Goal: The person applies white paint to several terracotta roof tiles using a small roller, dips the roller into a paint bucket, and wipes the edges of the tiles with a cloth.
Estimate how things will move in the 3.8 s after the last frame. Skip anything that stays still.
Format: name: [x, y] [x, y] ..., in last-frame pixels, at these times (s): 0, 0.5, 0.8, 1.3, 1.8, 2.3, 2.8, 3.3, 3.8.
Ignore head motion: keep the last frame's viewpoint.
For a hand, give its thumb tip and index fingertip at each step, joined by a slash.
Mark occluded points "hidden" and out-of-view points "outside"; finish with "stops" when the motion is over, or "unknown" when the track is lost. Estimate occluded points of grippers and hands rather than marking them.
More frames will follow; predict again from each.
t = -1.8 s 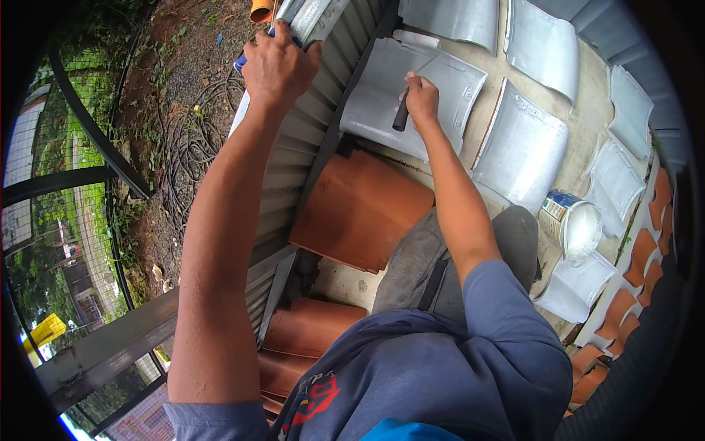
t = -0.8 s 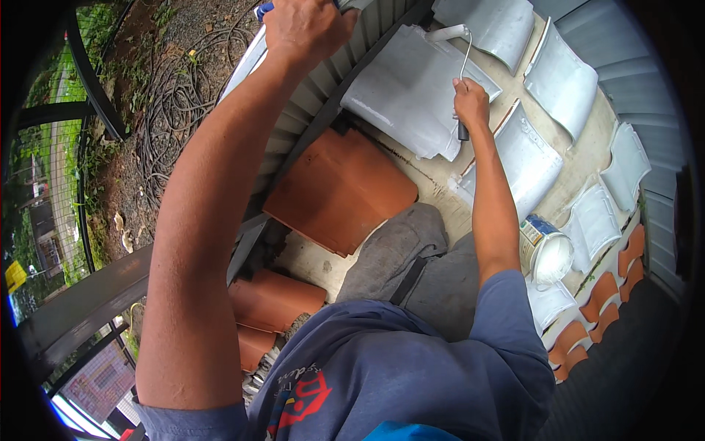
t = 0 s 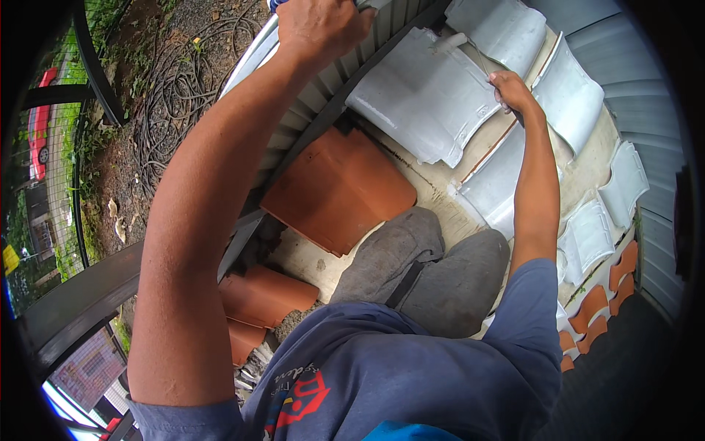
small paint roller with black handle: [485, 73] [476, 51] [470, 59] [444, 65] [424, 78] [387, 104] [359, 126] [347, 149] [373, 102]
right hand: [492, 72]/[490, 83] [479, 47]/[486, 59] [477, 57]/[480, 67] [440, 81]/[445, 74] [414, 80]/[413, 83] [380, 99]/[374, 104] [346, 126]/[341, 132] [330, 152]/[327, 158] [364, 100]/[358, 105]

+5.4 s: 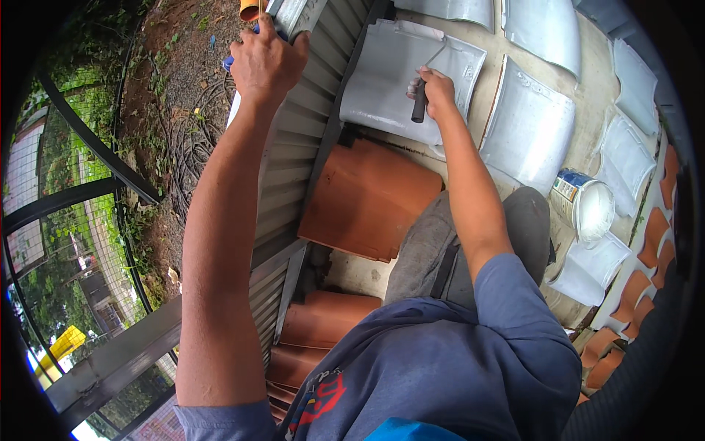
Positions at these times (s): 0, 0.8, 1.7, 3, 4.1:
small paint roller with black handle: [427, 65] [434, 82] [440, 175] [378, 131] [500, 150]
right hand: [421, 67]/[415, 71] [431, 82]/[423, 89] [441, 185]/[435, 186] [387, 143]/[391, 137] [507, 161]/[506, 159]

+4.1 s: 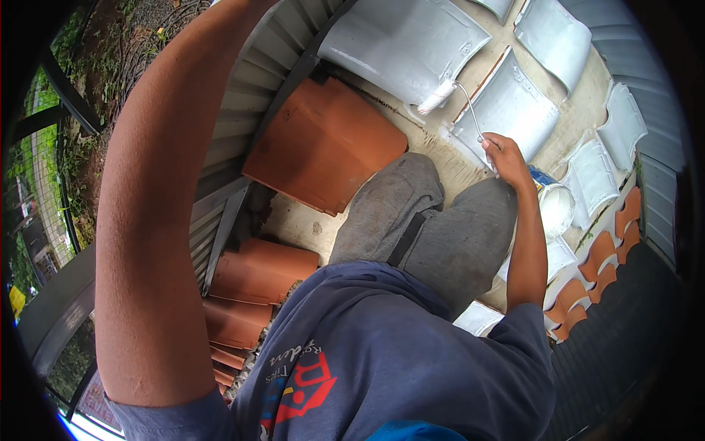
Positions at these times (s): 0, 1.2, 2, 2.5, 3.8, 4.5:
small paint roller with black handle: [478, 128] [487, 122] [436, 80] [439, 114] [539, 247] [472, 116]
right hand: [483, 140]/[481, 138] [495, 123]/[491, 131] [445, 85]/[438, 92] [436, 116]/[426, 121] [527, 262]/[527, 238] [464, 144]/[465, 121]

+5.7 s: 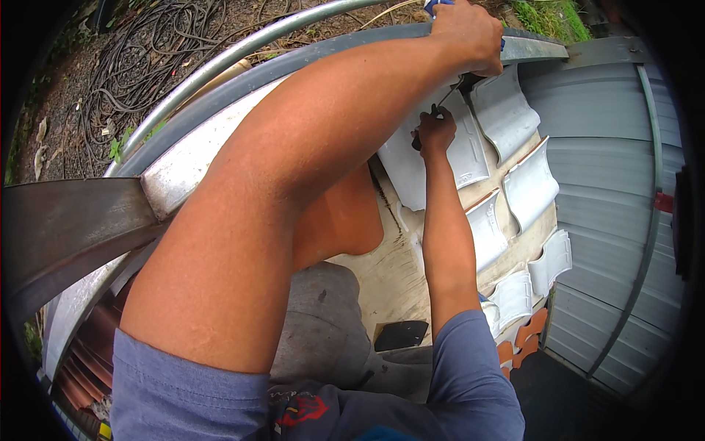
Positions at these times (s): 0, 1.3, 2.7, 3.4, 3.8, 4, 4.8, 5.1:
small paint roller with black handle: [439, 104] [386, 154] [409, 138] [512, 215] [481, 383] [461, 386] [479, 343] [472, 342]
crumpled blue and white cloth: [438, 6] hidden hidden hidden [473, 12] [461, 1] outside outside
left hand: [485, 51]/[477, 33] [488, 49]/[480, 36] [479, 46]/[473, 35] [487, 57]/[479, 29] [479, 45]/[472, 1] [472, 37]/outside [471, 33]/outside [475, 29]/outside
right hand: [424, 116]/[432, 108] [375, 156]/[390, 143] [395, 146]/[399, 139] [517, 234]/[513, 219] [461, 388]/[472, 381] [450, 394]/[460, 386] [480, 348]/[478, 347] [472, 350]/[469, 351]

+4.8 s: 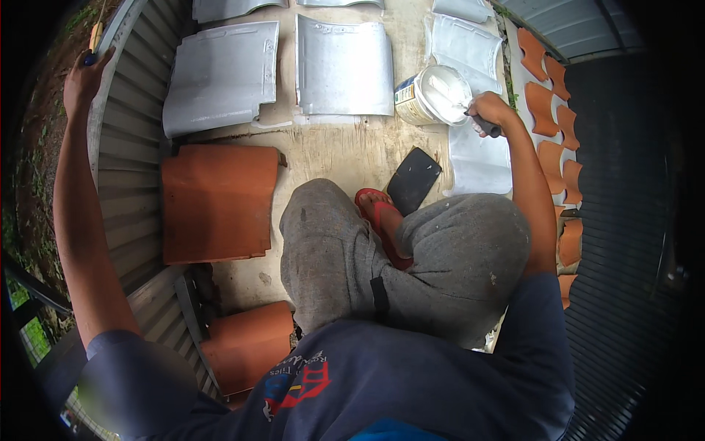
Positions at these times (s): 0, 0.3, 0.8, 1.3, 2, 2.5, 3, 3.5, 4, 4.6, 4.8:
small paint roller with black handle: [465, 109] [457, 116] [486, 125] [449, 42] [370, 93] [353, 115] [381, 105] [396, 109] [370, 135] [275, 164] [270, 187]
crumpled blue and white cloth: [89, 58] [81, 60] [366, 103] [332, 121] [281, 165] [242, 202] [247, 191] [271, 178] [309, 239] [370, 253] [368, 263]
terracotta roof tile: [218, 203] [218, 203] [218, 203] [218, 203] [218, 203] [215, 195] [218, 201] [248, 196] stops
left hand: [111, 49]/[90, 50] [110, 45]/[89, 45] [377, 100]/[361, 75] [324, 137]/[319, 130] [306, 178]/[304, 172] [271, 202]/[269, 198] [272, 197]/[269, 191] [302, 187]/[298, 186] [346, 241]/[346, 237] [379, 264]/[375, 254] [375, 269]/[371, 259]
right hand: [472, 111]/[470, 114] [467, 122]/[467, 126] [496, 129]/[489, 121] [465, 70]/[461, 59] [387, 119]/[377, 97] [376, 138]/[365, 118] [393, 125]/[387, 102] [408, 132]/[402, 110] [401, 148]/[389, 135] [284, 140]/[280, 143] [277, 163]/[275, 164]

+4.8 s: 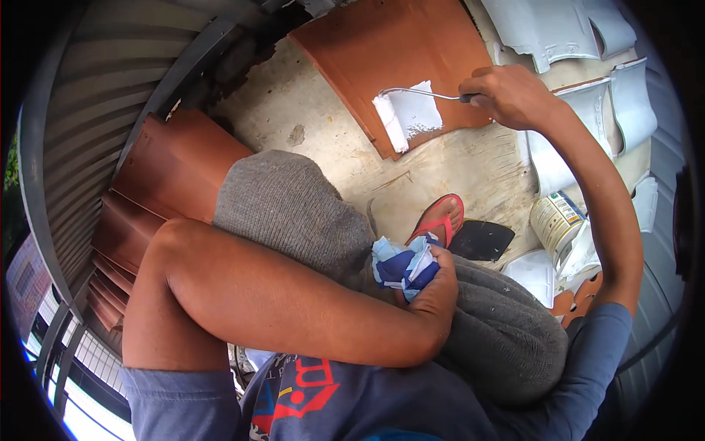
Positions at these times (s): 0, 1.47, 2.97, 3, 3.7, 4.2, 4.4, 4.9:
small paint roller with black handle: [441, 96] [539, 126] [481, 112] [472, 112] [431, 133] [530, 110] [502, 113] [543, 152]
crumpled blue and white cloth: [404, 266] [408, 278] [388, 264] [389, 264] [393, 270] [389, 268] [372, 247] [246, 98]
left hand: [405, 280]/[410, 266] [398, 295]/[403, 282] [394, 289]/[400, 270] [394, 289]/[400, 270] [391, 293]/[397, 277] [394, 295]/[399, 277] [398, 287]/[393, 273] [290, 77]/[261, 67]
right hand: [482, 99]/[477, 95] [558, 165]/[555, 154] [525, 129]/[519, 128] [516, 128]/[511, 127] [475, 142]/[466, 134] [564, 125]/[556, 114] [550, 128]/[543, 120] [546, 196]/[545, 178]

